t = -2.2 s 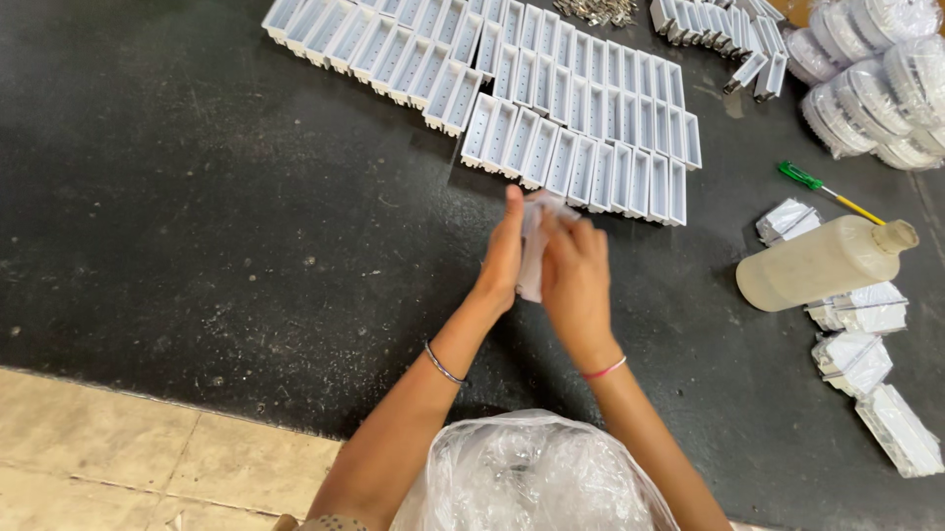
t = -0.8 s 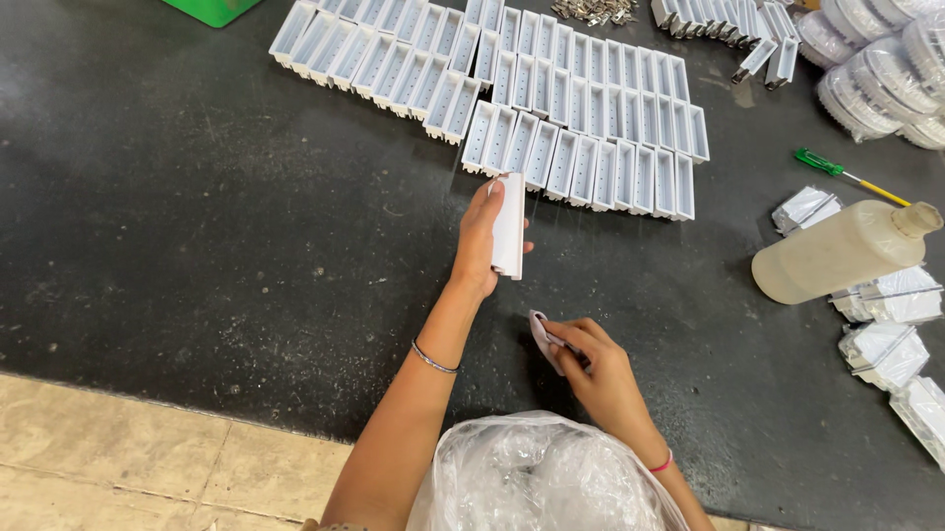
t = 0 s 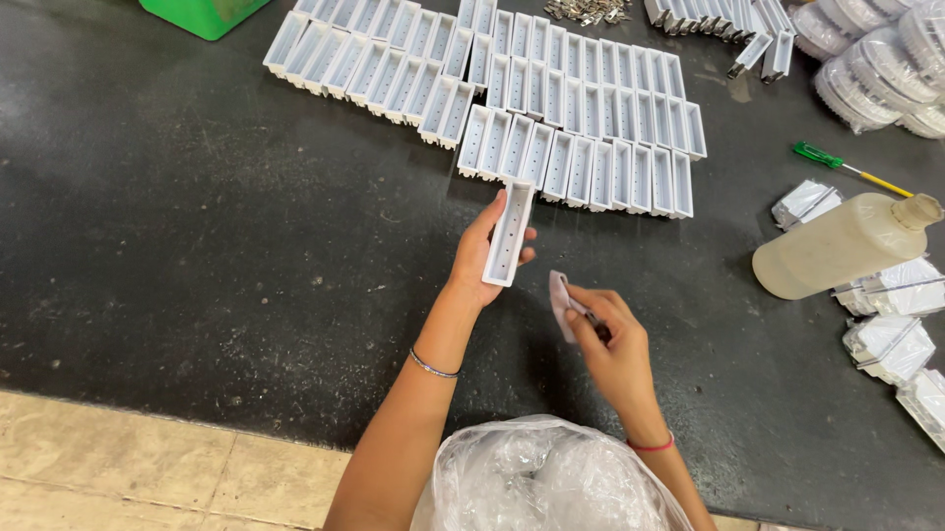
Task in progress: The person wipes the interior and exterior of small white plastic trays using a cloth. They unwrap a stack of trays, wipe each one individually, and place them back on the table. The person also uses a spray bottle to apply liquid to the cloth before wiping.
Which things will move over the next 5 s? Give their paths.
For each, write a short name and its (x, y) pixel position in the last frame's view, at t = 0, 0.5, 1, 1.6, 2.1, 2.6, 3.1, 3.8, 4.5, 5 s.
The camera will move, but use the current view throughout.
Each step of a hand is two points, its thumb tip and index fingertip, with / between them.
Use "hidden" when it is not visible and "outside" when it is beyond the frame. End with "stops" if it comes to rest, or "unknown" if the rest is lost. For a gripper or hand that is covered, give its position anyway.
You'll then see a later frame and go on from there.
white plastic tray: (508, 233) (527, 244) (503, 228) (490, 236) (499, 220) (513, 224) (540, 238) (571, 251) stops
pale mauve cloth: (563, 302) (555, 214) (527, 311) (511, 264) (570, 278) (558, 272) (568, 284) (607, 294) (576, 318) (573, 319)
left hand: (498, 194)/(523, 207) (518, 209)/(543, 195) (476, 196)/(501, 184) (459, 219)/(485, 206) (467, 194)/(473, 175) (488, 195)/(487, 172) (529, 213)/(528, 185) (556, 235)/(559, 200) (566, 233)/(560, 209) (564, 231)/(559, 213)
right hand: (572, 312)/(566, 288) (559, 225)/(557, 188) (550, 338)/(525, 309) (523, 301)/(501, 271) (577, 285)/(572, 263) (566, 274)/(559, 254) (560, 283)/(562, 266) (595, 292)/(602, 279) (590, 301)/(572, 297) (587, 304)/(565, 303)

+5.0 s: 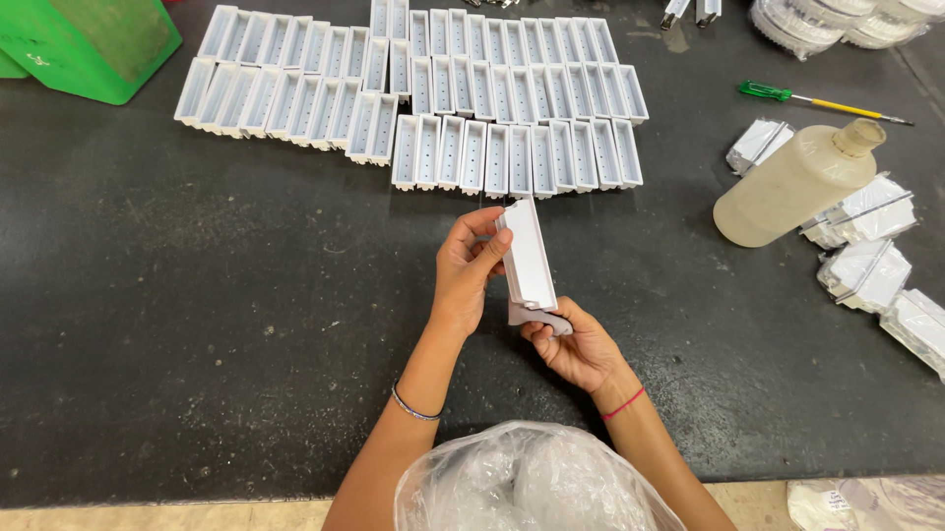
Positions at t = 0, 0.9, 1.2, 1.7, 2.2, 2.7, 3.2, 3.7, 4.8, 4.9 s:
white plastic tray: (527, 255) (513, 259) (515, 257) (532, 247) (531, 245) (530, 243) (527, 242) (530, 239) (540, 239) (564, 225)
pale mauve cloth: (540, 319) (547, 300) (549, 300) (570, 291) (573, 287) (568, 281) (564, 282) (575, 281) (568, 285) (589, 274)
right hand: (551, 301)/(529, 303) (541, 298)/(535, 287) (543, 297)/(536, 287) (556, 289)/(558, 275) (560, 289)/(566, 272) (557, 300)/(564, 273) (555, 300)/(560, 271) (558, 283)/(564, 266) (570, 276)/(560, 263) (591, 265)/(580, 249)

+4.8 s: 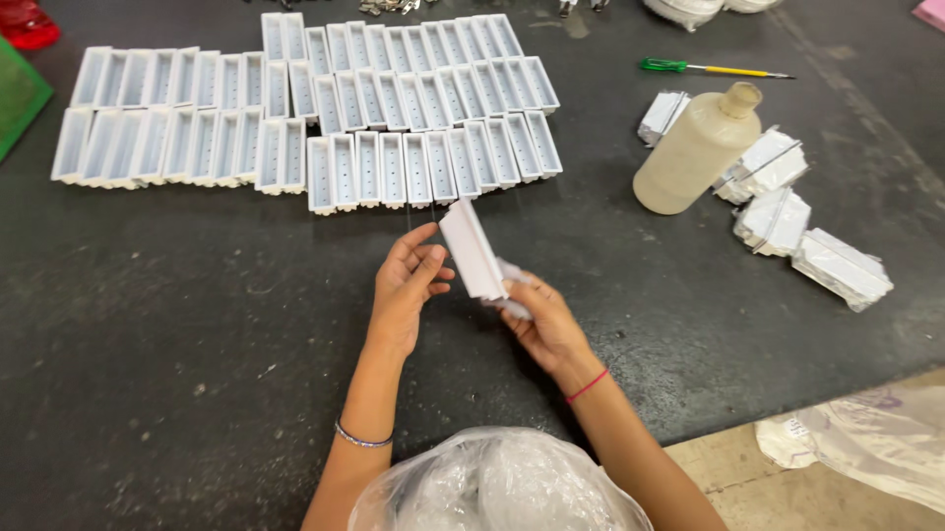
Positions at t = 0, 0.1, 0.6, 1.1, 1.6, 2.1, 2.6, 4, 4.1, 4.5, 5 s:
white plastic tray: (472, 251) (494, 233) (572, 136) stops
pale mauve cloth: (512, 288) (531, 273) (603, 155) (598, 155) (601, 270) (802, 259) (820, 240) (502, 228) (534, 213) (593, 240) (593, 240)
white plastic tray: (836, 276) (836, 276) (836, 276) (836, 276) (836, 276) (836, 276) (822, 272) (440, 270) (433, 267) (407, 270) (434, 283)
white plastic tray: (849, 261) (849, 261) (849, 261) (849, 261) (849, 261) (849, 261) (842, 256) (464, 253) (456, 250) (434, 256) (464, 275)
clear plastic wrapper: (842, 268) (842, 268) (842, 268) (842, 268) (842, 268) (842, 268) (825, 265) (454, 263) (447, 259) (425, 262) (449, 277)
left hand: (439, 251)/(436, 230) (441, 252)/(439, 233) (438, 246)/(439, 233) (431, 244)/(435, 231) (427, 257)/(428, 245) (419, 258)/(419, 249) (421, 261)/(421, 250) (417, 238)/(437, 239) (404, 235)/(425, 235) (385, 228)/(403, 228) (435, 236)/(433, 245)
right hand: (512, 279)/(502, 267) (531, 265)/(519, 251) (592, 155)/(598, 148) (592, 148)/(597, 149) (597, 269)/(599, 257) (782, 255)/(784, 254) (790, 278)/(813, 228) (513, 239)/(509, 215) (536, 231)/(535, 202) (477, 227)/(478, 211) (462, 248)/(460, 230)

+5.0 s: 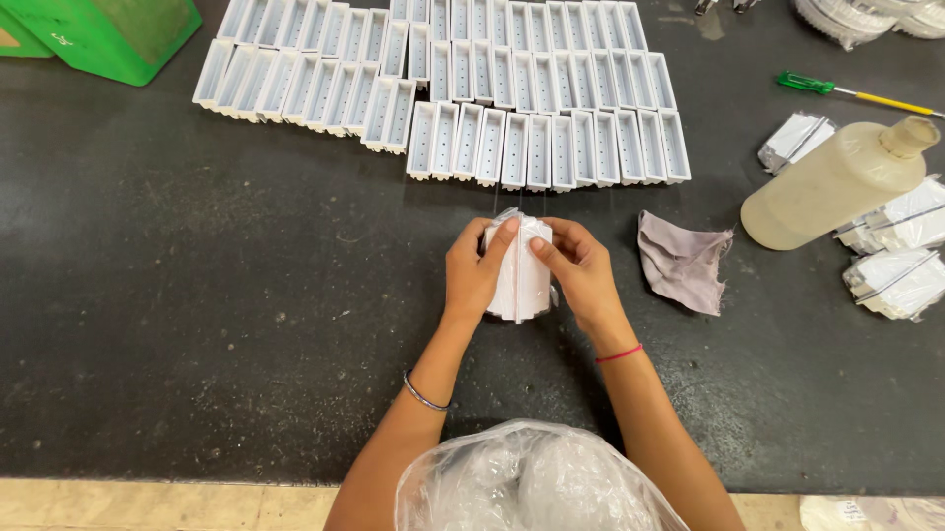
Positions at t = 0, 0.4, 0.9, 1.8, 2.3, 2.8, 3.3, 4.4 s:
white plastic tray: (503, 271) (506, 279) (505, 291) (481, 282) (446, 267) (477, 270) (499, 277) (500, 290)
white plastic tray: (534, 270) (534, 282) (532, 294) (504, 280) (473, 256) (507, 267) (525, 282) (522, 302)
clear plastic wrapper: (518, 268) (519, 277) (519, 289) (495, 278) (481, 264) (504, 266) (517, 276) (519, 289)
left hand: (513, 225)/(508, 233) (521, 235)/(514, 237) (536, 247)/(533, 229) (469, 224)/(467, 222) (413, 216)/(413, 216) (465, 213)/(466, 216) (508, 231)/(507, 232) (527, 300)/(516, 238)
right hand: (537, 242)/(537, 224) (539, 244)/(541, 228) (548, 242)/(551, 239) (522, 262)/(522, 258) (544, 316)/(541, 311) (554, 242)/(556, 236) (547, 249)/(536, 232) (545, 255)/(530, 261)

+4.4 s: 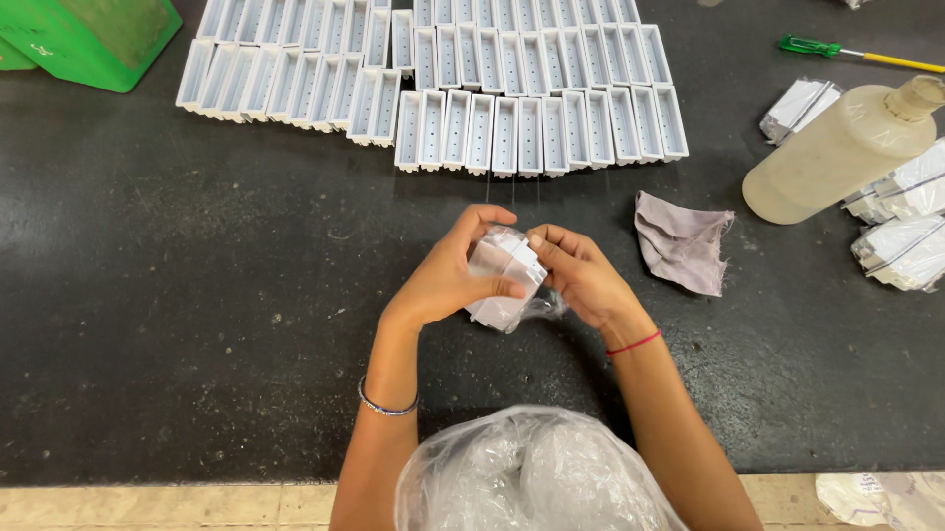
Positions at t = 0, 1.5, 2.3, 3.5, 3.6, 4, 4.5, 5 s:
white plastic tray: (492, 277) (494, 271) (486, 271) (554, 217) (551, 218) (553, 219) (542, 224) (525, 228)
white plastic tray: (515, 289) (524, 278) (516, 278) (570, 245) (569, 246) (573, 252) (572, 254) (585, 260)
clear plastic wrapper: (512, 276) (509, 264) (492, 273) (486, 323) (488, 322) (475, 250) (501, 274) (487, 293)
left hand: (520, 286)/(507, 223) (527, 271)/(519, 210) (492, 224)/(490, 219) (487, 322)/(490, 289) (487, 309)/(488, 289) (455, 229)/(468, 219) (507, 241)/(494, 232) (498, 254)/(483, 254)
right hand: (538, 239)/(524, 247) (523, 250)/(526, 220) (526, 246)/(518, 216) (601, 207)/(593, 201) (602, 207)/(593, 202) (605, 213)/(593, 202) (606, 217)/(595, 195) (604, 226)/(602, 195)

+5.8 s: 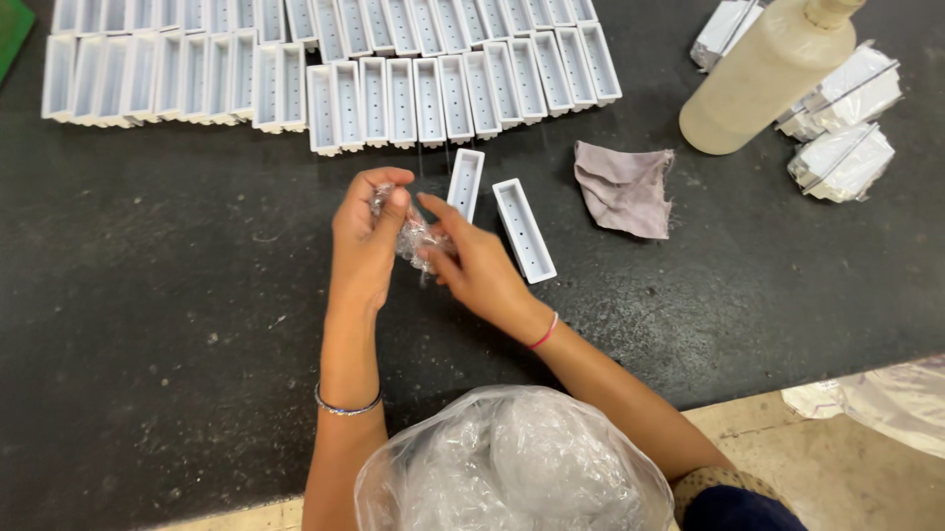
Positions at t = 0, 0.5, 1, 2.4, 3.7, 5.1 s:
clear plastic wrapper: (415, 236) (435, 195) (526, 340) hidden hidden hidden
clear bag of plastic wrappers: (514, 466) (514, 466) (514, 466) (507, 481) (519, 487) (513, 471)
left hand: (405, 191)/(408, 183) (441, 209)/(431, 199) (425, 360)/(416, 355) (396, 453)/(388, 448) (439, 489)/(415, 484) (418, 182)/(411, 183)
right hand: (426, 252)/(427, 200) (448, 232)/(443, 191) (542, 337)/(548, 313) outside outside (533, 263)/(531, 236)

